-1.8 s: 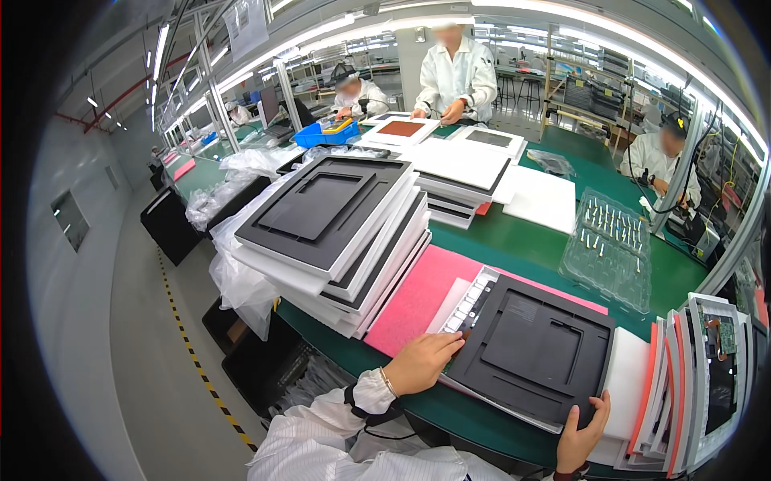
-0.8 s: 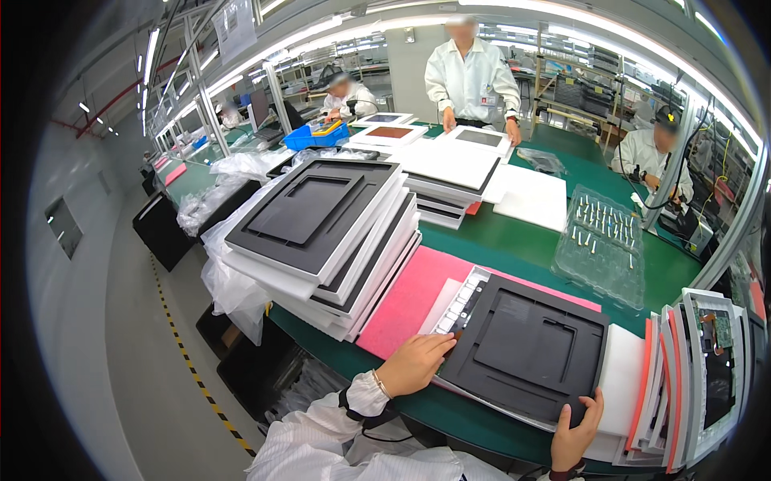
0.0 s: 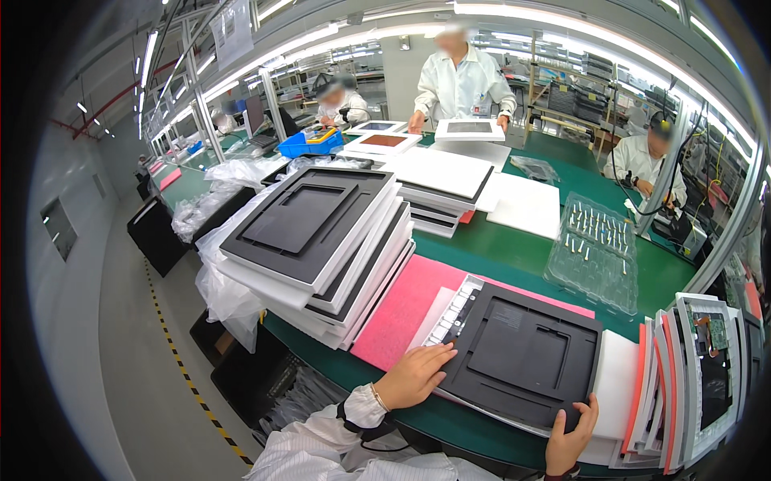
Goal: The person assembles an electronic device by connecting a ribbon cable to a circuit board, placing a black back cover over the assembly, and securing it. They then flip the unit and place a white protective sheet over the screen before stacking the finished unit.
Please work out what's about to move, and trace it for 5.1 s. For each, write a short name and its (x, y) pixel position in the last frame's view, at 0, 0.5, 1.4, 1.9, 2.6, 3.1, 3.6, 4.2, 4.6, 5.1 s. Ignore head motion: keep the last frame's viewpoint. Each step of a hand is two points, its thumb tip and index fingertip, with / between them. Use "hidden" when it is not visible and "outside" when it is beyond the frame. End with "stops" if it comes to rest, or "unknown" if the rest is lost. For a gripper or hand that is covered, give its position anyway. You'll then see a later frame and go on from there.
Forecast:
black plastic back cover: (523, 354) (522, 353) (521, 354) (522, 354) (531, 318) (522, 317) (526, 322) (527, 324) (522, 323) (520, 322)
left hand: (442, 376)/(455, 351) (450, 393)/(456, 352) (449, 398)/(461, 354) (443, 392)/(459, 352) (422, 372)/(421, 324) (405, 360)/(407, 316) (406, 357)/(407, 314) (409, 353)/(411, 311) (415, 360)/(418, 318) (416, 363)/(420, 321)
right hand: (564, 416)/(575, 409) (569, 414)/(576, 411) (576, 412)/(582, 406) (587, 419)/(591, 409) (568, 387)/(588, 362) (562, 407)/(559, 367) (572, 415)/(566, 375) (573, 424)/(572, 386) (562, 431)/(568, 398) (553, 432)/(559, 403)

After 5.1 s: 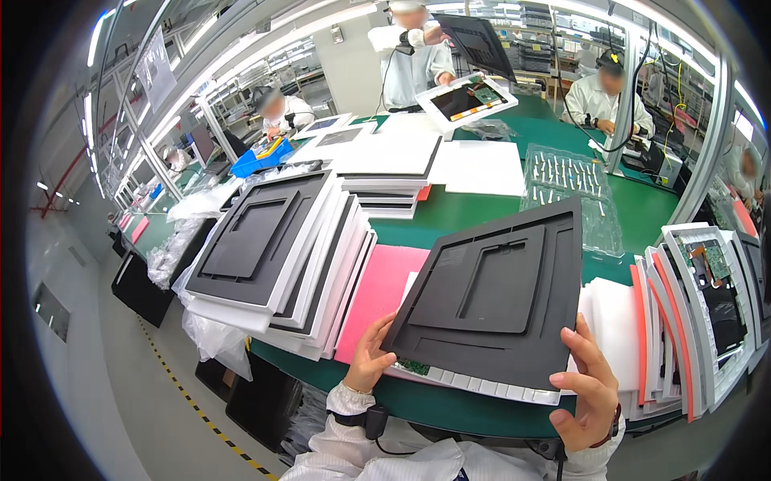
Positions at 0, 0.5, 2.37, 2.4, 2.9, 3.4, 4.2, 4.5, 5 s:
black plastic back cover: (492, 295) (491, 294) (494, 299) (494, 299) (489, 307) (483, 314) (485, 319) stops
left hand: (398, 357)/(394, 313) (397, 357)/(394, 314) (397, 356)/(393, 315) (397, 357)/(393, 315) (398, 356)/(392, 316) (394, 349)/(391, 317) (402, 357)/(399, 326) (406, 360)/(403, 328) (405, 364)/(403, 331)
right hand: (549, 411)/(549, 379) (546, 415)/(545, 386) (553, 402)/(558, 379) (552, 401)/(558, 380) (547, 389)/(566, 379) (544, 393)/(558, 389) (539, 395)/(552, 392) (537, 398)/(548, 389) (532, 403)/(538, 390)

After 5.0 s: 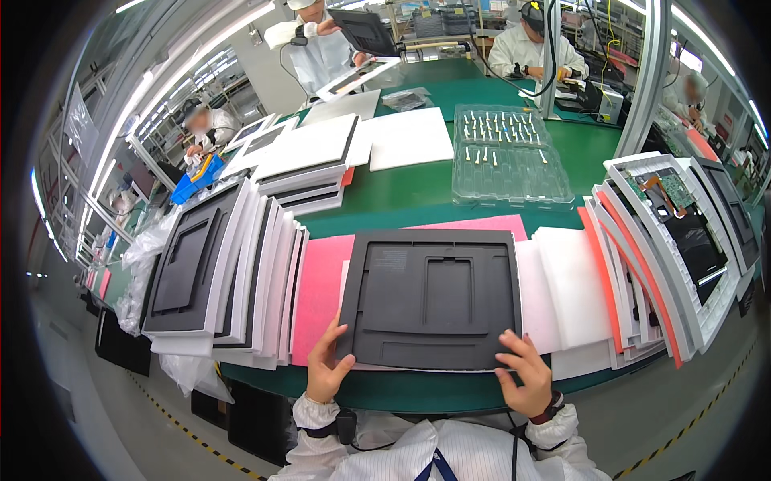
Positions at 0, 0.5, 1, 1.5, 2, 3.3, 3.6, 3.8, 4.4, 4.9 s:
black plastic back cover: (430, 297) (424, 297) (415, 290) (416, 290) (423, 294) (423, 299) (423, 304) (428, 302) stops
left hand: (356, 357)/(346, 325) (367, 358)/(352, 326) (356, 337)/(330, 300) (394, 351)/(393, 342) (404, 349)/(396, 331) (357, 354)/(339, 316) (352, 359)/(337, 320) (357, 358)/(342, 319) (361, 354)/(344, 315) (368, 353)/(349, 314)
right hand: (497, 372)/(499, 359) (488, 366)/(493, 356) (497, 334)/(507, 326) (499, 321)/(506, 313) (496, 323)/(503, 317) (488, 369)/(495, 361) (481, 375)/(488, 367) (485, 375)/(492, 366) (490, 373)/(495, 361) (497, 371)/(515, 336)

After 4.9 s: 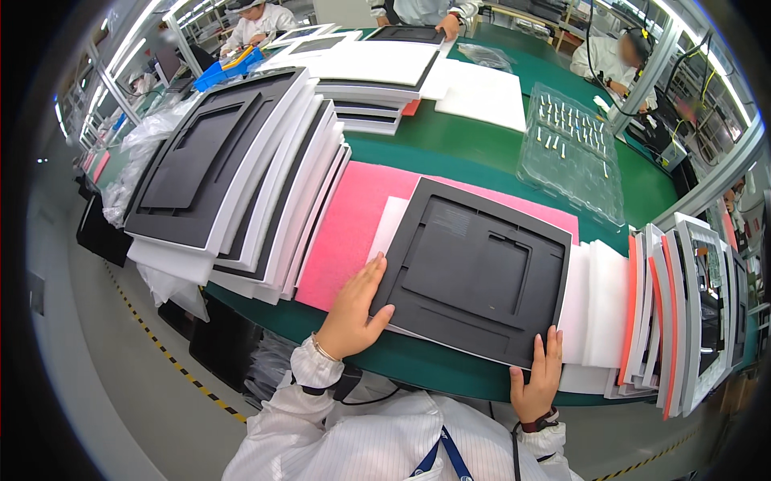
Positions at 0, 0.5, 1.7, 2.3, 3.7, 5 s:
black plastic back cover: (476, 269) (474, 268) (498, 287) (546, 295) hidden (488, 271)
white device frame with screen and circuit board: hidden (470, 275) (496, 287) (544, 297) (685, 258) (487, 276)
white foam protective sheet: (388, 228) (388, 228) (388, 228) (388, 228) (469, 278) (386, 247)
left hand: (390, 308)/(383, 258) (373, 265)/(375, 243) (340, 279)/(408, 243) (430, 249)/(476, 245) (397, 296)/(377, 256) (375, 269)/(383, 243)
right hand: (513, 364)/(541, 335) (510, 368)/(541, 334) (614, 363)/(587, 325) (624, 373)/(612, 339) (624, 359)/(609, 315) (578, 328)/(557, 307)

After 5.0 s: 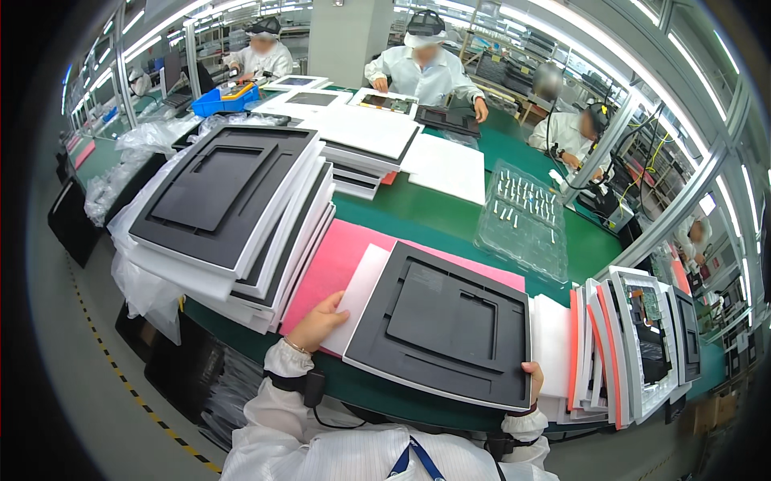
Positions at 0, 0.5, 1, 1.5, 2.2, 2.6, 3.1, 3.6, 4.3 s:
black plastic back cover: (446, 322) (436, 326) (435, 320) (439, 317) (437, 313) (459, 287) (510, 254) (506, 214) (427, 100)
white device frame with screen and circuit board: (445, 327) (435, 331) (434, 325) (437, 323) (436, 319) (458, 292) (507, 260) (503, 222) (423, 113)
white foam protective sheet: (365, 295) (357, 301) (354, 300) (358, 295) (356, 289) (352, 236) (412, 203) (395, 181) (448, 130)
left hand: (351, 314)/(357, 293) (350, 313)/(360, 301) (333, 302)/(356, 303) (403, 380)/(404, 351) (425, 370)/(425, 346) (402, 352)/(422, 323) (479, 326)/(490, 306) (472, 297)/(475, 267) (433, 274)/(429, 261)
right hand: (526, 366)/(507, 351) (513, 358)/(500, 346) (508, 350)/(514, 335) (511, 352)/(513, 337) (514, 352)/(517, 336) (544, 359)/(541, 341) (550, 371)/(537, 325) (556, 321)/(543, 288) (457, 124)/(448, 125)

